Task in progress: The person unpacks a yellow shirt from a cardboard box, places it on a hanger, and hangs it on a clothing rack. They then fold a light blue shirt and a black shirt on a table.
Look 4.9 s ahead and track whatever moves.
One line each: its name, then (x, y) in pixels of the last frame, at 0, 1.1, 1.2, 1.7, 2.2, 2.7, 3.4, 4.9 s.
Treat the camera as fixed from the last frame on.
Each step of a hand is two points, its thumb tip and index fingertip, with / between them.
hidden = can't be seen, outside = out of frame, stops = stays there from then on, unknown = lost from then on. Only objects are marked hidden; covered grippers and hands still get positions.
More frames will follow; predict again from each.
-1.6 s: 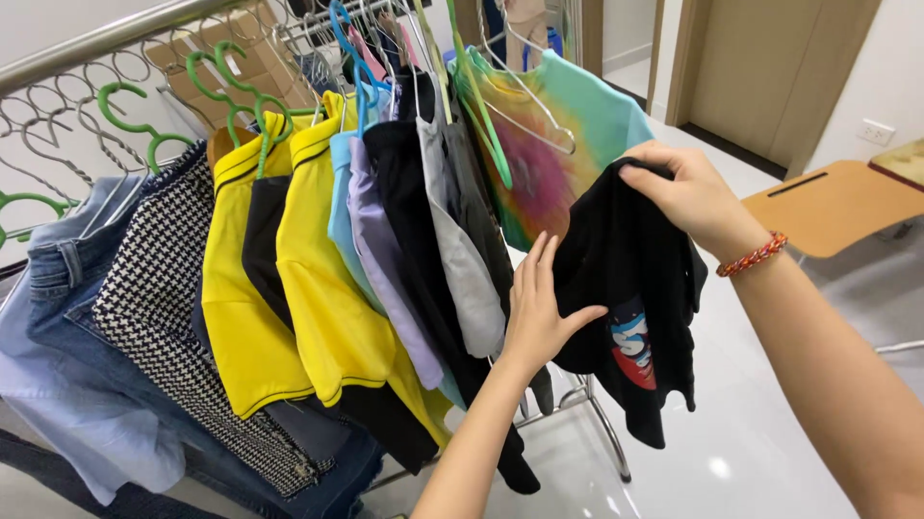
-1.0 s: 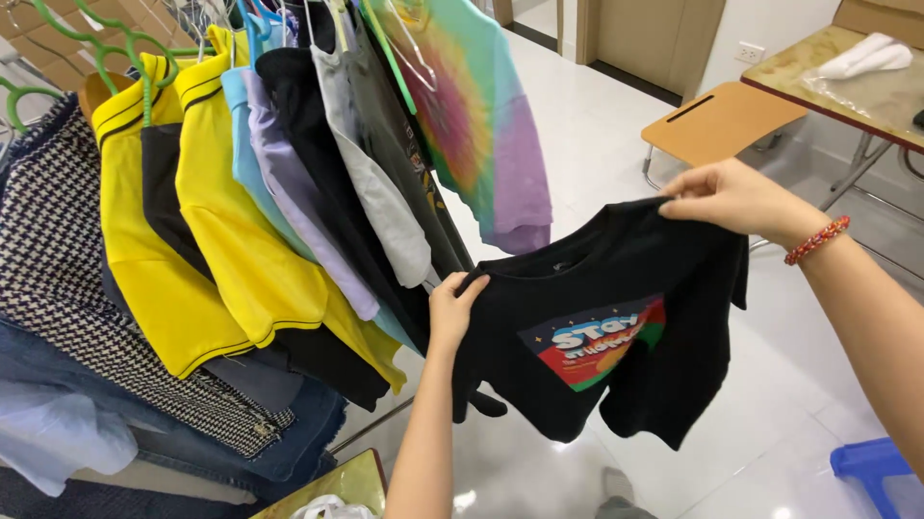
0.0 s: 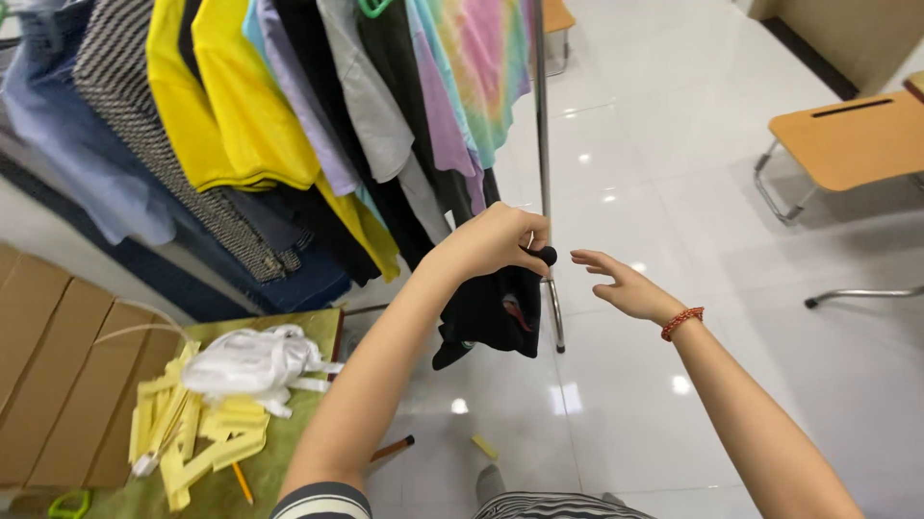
black T-shirt with colorful print: (491, 310) (488, 386) (489, 379) (564, 351) (588, 353) (585, 350) (639, 328) outside
left hand: (545, 276)/(533, 252) (408, 344)/(395, 339) (408, 350)/(396, 346) (510, 278)/(507, 282) (558, 268)/(562, 268) (572, 247)/(580, 233) (567, 311)/(574, 309) outside
right hand: (604, 293)/(574, 252) (553, 323)/(553, 324) (562, 312)/(561, 314) (549, 275)/(548, 278) (574, 271)/(569, 283) (587, 240)/(574, 231) (594, 224)/(606, 211) (336, 425)/(336, 417)

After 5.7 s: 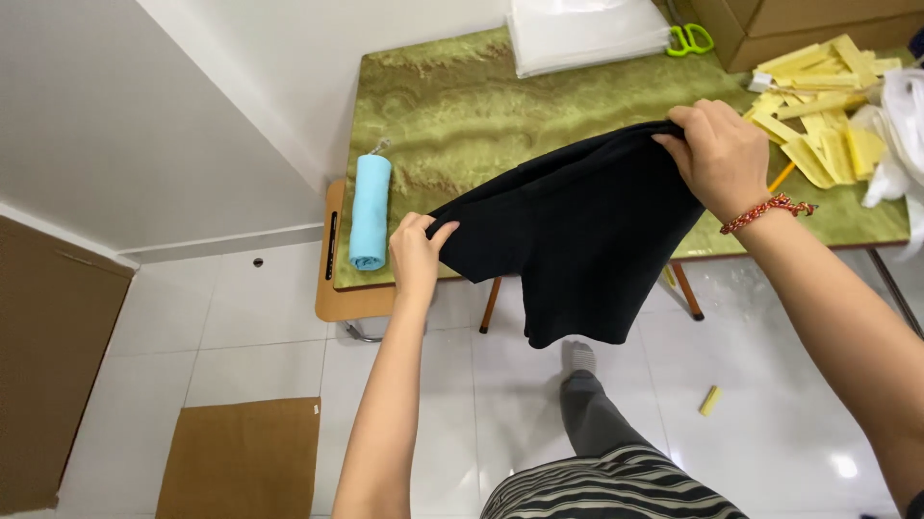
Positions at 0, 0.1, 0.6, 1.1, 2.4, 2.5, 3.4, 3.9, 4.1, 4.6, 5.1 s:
black T-shirt with colorful print: (585, 231) (575, 201) (574, 173) (568, 189) (575, 178) (576, 180) (579, 200) (580, 185) (582, 192) (583, 211) (580, 199)
left hand: (455, 223)/(439, 229) (450, 205)/(434, 207) (448, 159)/(434, 150) (461, 165)/(461, 161) (523, 208)/(506, 182) (524, 211)/(512, 189) (534, 140)/(524, 129) (524, 132)/(526, 127) (528, 144)/(526, 142) (538, 157)/(537, 140) (536, 154)/(533, 154)
right hand: (658, 124)/(677, 117) (641, 91)/(654, 83) (588, 67)/(599, 63) (574, 107)/(585, 104) (546, 145)/(548, 151) (551, 147)/(554, 150) (600, 132)/(605, 111) (618, 134)/(610, 120) (614, 145)/(612, 136) (609, 146)/(607, 131) (612, 164)/(614, 150)

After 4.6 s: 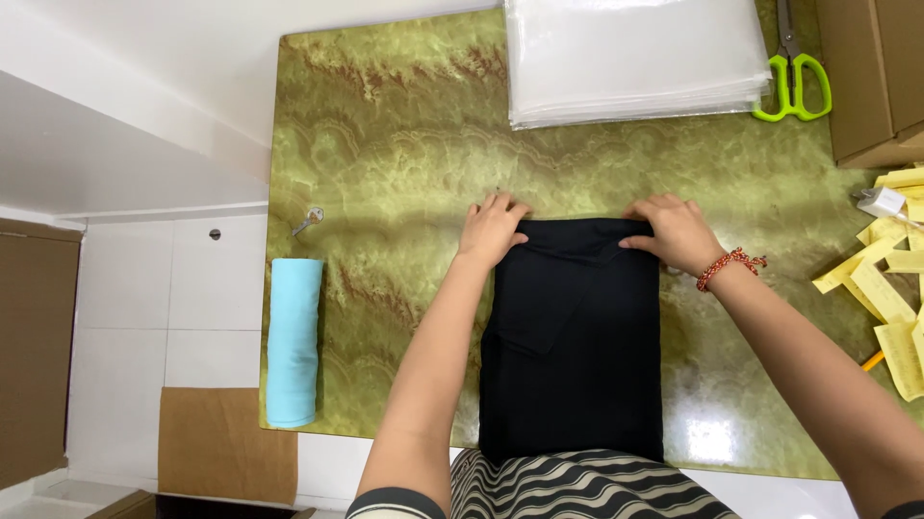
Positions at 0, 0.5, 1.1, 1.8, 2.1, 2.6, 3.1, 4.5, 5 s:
black T-shirt with colorful print: (573, 339) (569, 344) (572, 355) (577, 372) (573, 372) (572, 361) (571, 375) (556, 384) (551, 371)
left hand: (523, 240)/(525, 211) (517, 267)/(513, 265) (514, 282)/(510, 257) (512, 302)/(507, 280) (512, 322)/(504, 282) (503, 287)/(499, 265) (506, 322)/(497, 320) (492, 325)/(489, 317) (492, 326)/(489, 290)
right hand: (623, 245)/(626, 216) (623, 282)/(629, 262) (630, 283)/(634, 258) (632, 308)/(646, 284) (629, 318)/(636, 288) (632, 276)/(636, 260) (623, 302)/(633, 288) (597, 318)/(609, 289) (590, 328)/(607, 284)

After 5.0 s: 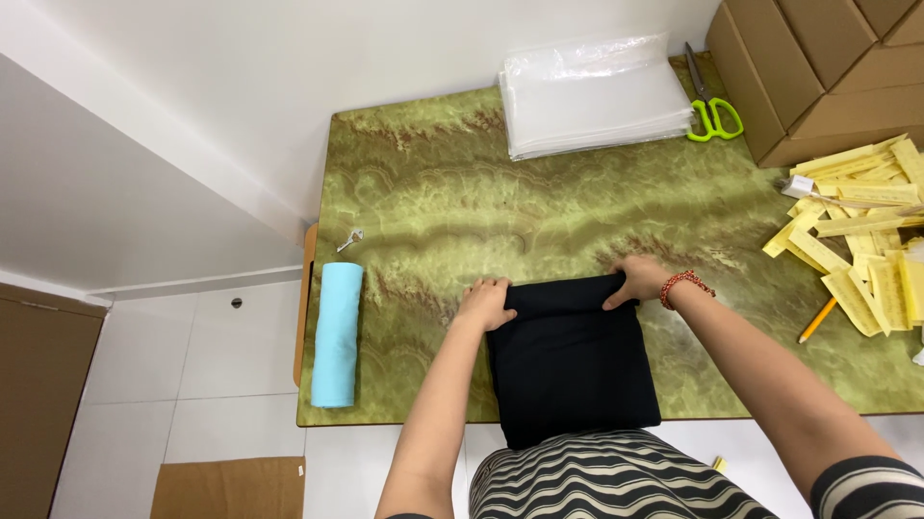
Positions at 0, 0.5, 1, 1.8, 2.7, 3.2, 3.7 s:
black T-shirt with colorful print: (570, 353) (570, 346) (566, 346) (568, 352) (583, 329) (581, 336) (588, 347)
left hand: (515, 312)/(509, 284) (505, 287)/(501, 280) (514, 302)/(510, 273) (511, 325)/(510, 305) (541, 321)/(524, 281) (543, 334)/(533, 298) (533, 329)/(544, 309)
right hand: (599, 309)/(609, 278) (607, 291)/(602, 260) (606, 319)/(636, 247) (609, 330)/(633, 261) (609, 289)/(610, 241) (641, 310)/(660, 280) (602, 311)/(591, 280)

